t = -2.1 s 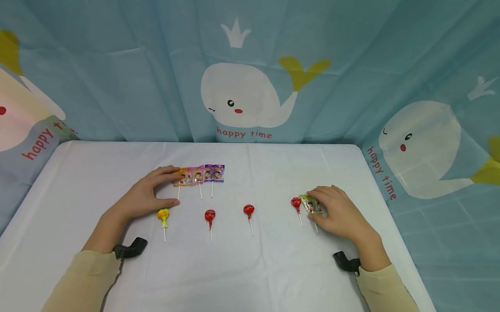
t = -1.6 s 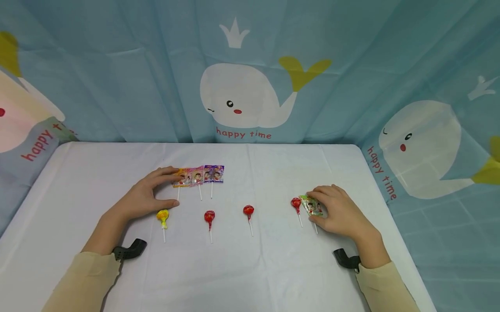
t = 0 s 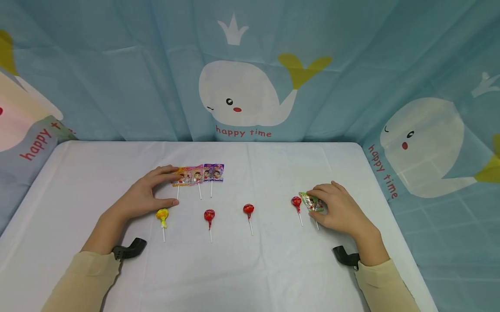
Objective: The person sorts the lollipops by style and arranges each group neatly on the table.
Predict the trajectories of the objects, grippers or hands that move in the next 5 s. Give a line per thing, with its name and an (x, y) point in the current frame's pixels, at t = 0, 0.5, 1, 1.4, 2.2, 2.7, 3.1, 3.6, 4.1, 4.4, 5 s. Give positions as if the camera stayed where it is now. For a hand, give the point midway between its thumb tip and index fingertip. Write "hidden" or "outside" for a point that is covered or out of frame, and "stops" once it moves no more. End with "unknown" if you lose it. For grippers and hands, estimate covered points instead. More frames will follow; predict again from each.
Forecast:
green flat-wrapped lollipop: (312, 204) (311, 203) (312, 201) (310, 198) (307, 192) (298, 186) (291, 185) (284, 184) (278, 180) (274, 178) (266, 175)
right hand: (306, 205) (306, 204) (306, 202) (306, 200) (302, 195) (293, 189) (286, 187) (279, 186) (273, 182) (269, 181) (260, 178)

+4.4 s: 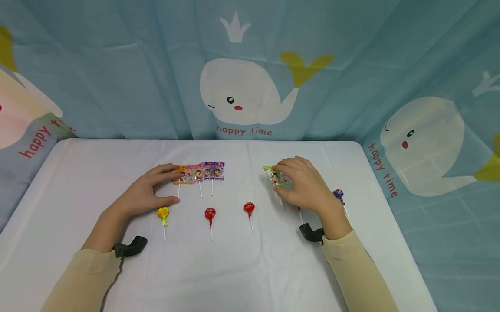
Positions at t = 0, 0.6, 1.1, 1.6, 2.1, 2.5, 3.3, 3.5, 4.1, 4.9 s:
green flat-wrapped lollipop: (275, 177) (266, 174) (256, 173) (248, 171) (241, 171) (238, 171) (230, 172) stops
right hand: (270, 179) (261, 177) (250, 175) (242, 173) (233, 173) (230, 173) (221, 172) stops

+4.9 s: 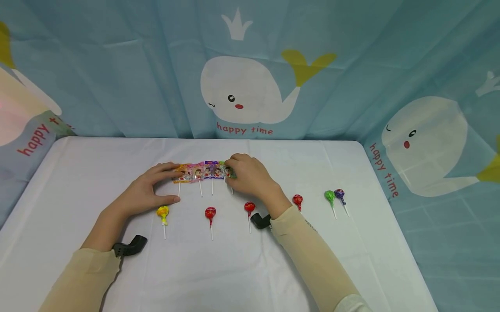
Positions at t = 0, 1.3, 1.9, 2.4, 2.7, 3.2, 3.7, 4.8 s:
yellow round lollipop: (163, 215) (163, 215) (163, 215) (163, 215) (163, 215) (163, 215) (163, 215) (177, 214)
left hand: (174, 188) (174, 188) (164, 187) (152, 208) (152, 216) (153, 217) (153, 216) (169, 213)
right hand: (220, 172) (230, 177) (232, 184) (220, 196) (210, 204) (201, 210) stops

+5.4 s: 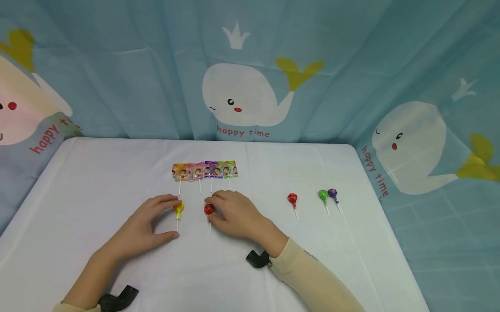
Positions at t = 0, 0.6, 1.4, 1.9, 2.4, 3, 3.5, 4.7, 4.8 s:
red round lollipop: (209, 211) (209, 212) (209, 212) (208, 213) (206, 211) (196, 211) (191, 209) stops
right hand: (201, 211) (199, 216) (199, 223) (199, 223) (198, 219) (188, 220) (182, 217) stops

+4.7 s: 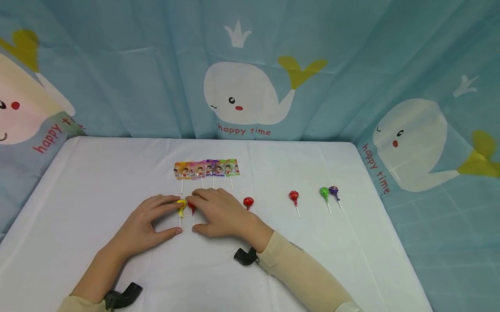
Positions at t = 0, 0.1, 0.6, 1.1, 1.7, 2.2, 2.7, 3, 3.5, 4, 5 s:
right hand: (183, 215) (184, 215) (192, 217) (207, 217) (229, 214) (240, 217) stops

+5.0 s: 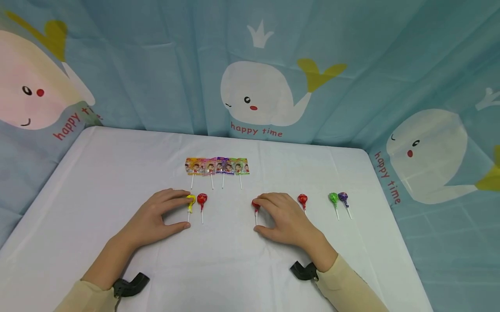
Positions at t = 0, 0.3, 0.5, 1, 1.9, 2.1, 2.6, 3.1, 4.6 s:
red round lollipop: (256, 206) (255, 205) (254, 204) (248, 201) (236, 197) (234, 196) (227, 195) (218, 197) (211, 199)
right hand: (249, 216) (247, 216) (246, 215) (241, 211) (229, 208) (226, 207) (218, 207) (210, 207) (202, 211)

